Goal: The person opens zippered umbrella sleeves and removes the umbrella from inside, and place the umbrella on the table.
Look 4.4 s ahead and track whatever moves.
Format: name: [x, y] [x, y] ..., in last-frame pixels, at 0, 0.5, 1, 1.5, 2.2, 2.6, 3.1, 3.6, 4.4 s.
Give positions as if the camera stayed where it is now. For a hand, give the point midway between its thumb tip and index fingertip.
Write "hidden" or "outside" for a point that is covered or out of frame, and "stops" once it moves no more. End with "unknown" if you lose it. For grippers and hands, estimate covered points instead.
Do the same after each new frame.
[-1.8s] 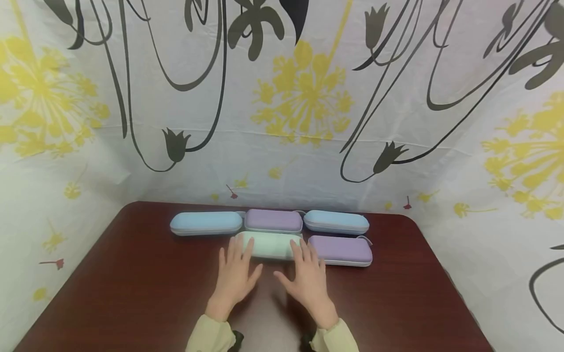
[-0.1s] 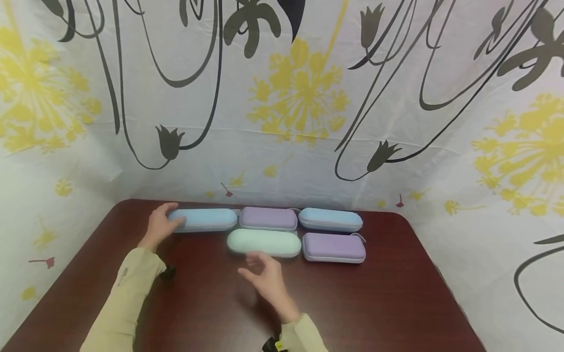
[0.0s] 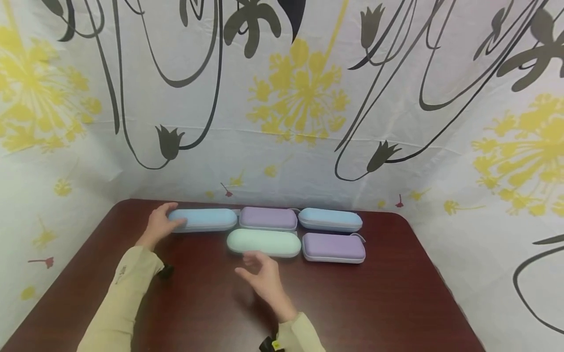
light blue zippered umbrella case: [202, 220] [202, 225] [202, 226] [188, 238] [177, 269] [174, 273] [186, 280] [222, 290] [264, 297]
left hand: [185, 212] [184, 222] [182, 229] [168, 242] [157, 270] [154, 274] [163, 281] [198, 289] [240, 295]
right hand: [244, 263] [236, 257] [235, 256] [234, 257] [222, 267] [216, 269] [227, 277] [263, 290] [305, 300]

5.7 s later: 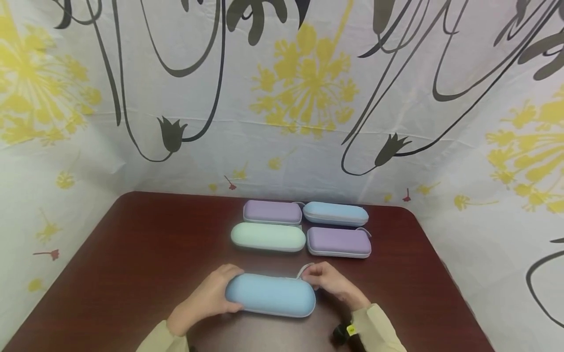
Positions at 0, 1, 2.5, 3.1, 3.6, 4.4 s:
left hand: [249, 289] [245, 289] [247, 291] [246, 295] [247, 295] [246, 300]
right hand: [306, 279] [315, 280] [317, 306] [309, 308] [305, 308] [298, 309]

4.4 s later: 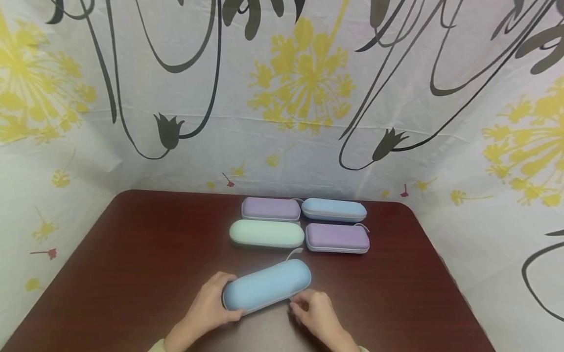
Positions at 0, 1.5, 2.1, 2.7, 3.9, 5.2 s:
light blue zippered umbrella case: [267, 286] [266, 291] [265, 293] [264, 293] [263, 297] [264, 300]
left hand: [245, 295] [248, 311] [255, 320] [260, 324] [261, 288] [262, 266]
right hand: [297, 304] [290, 306] [285, 312] [283, 321] [290, 329] [293, 326]

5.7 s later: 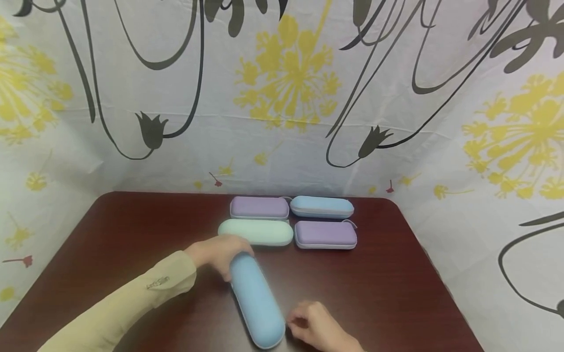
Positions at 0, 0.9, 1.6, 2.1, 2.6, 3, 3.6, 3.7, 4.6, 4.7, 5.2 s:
light blue zippered umbrella case: [256, 298] [261, 289] [261, 286] [258, 283] [258, 283] [258, 283] [257, 283] [257, 283] [258, 284] [258, 284] [260, 289]
left hand: [246, 268] [239, 278] [237, 283] [235, 285] [235, 287] [235, 287] [235, 287] [235, 287] [234, 284] [232, 284] [230, 275]
right hand: [294, 326] [309, 318] [305, 312] [303, 302] [289, 304] [281, 305] [260, 310] [258, 310] [295, 270] [296, 274] [297, 295]

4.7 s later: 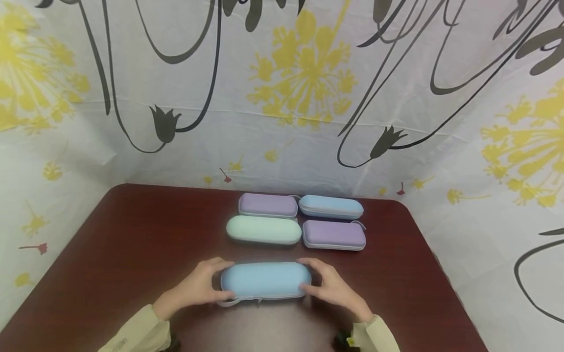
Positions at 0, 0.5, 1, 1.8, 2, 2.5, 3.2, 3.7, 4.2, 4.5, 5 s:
light blue zippered umbrella case: [265, 282] [267, 286] [267, 296] [266, 302] [264, 302] [262, 303] [260, 304] [261, 304] [257, 302] stops
left hand: [240, 280] [238, 271] [253, 261] [277, 262] [279, 262] [271, 268] [268, 279] [270, 281] [259, 279] stops
right hand: [303, 273] [305, 294] [294, 323] [283, 332] [281, 335] [288, 317] [287, 297] [287, 296] [282, 290] [280, 286] [274, 286]

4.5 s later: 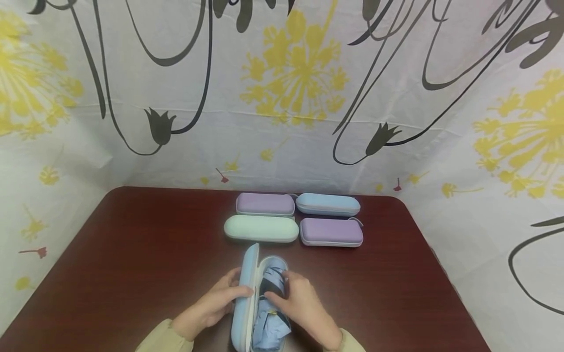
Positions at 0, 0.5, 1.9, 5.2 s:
light blue zippered umbrella case: [252, 300] [251, 300] [250, 298] [62, 305]
folded light blue umbrella: [271, 305] [273, 303] [295, 292] [425, 312]
left hand: [254, 279] [253, 279] [243, 280] [61, 301]
right hand: [278, 284] [272, 284] [296, 271] [425, 295]

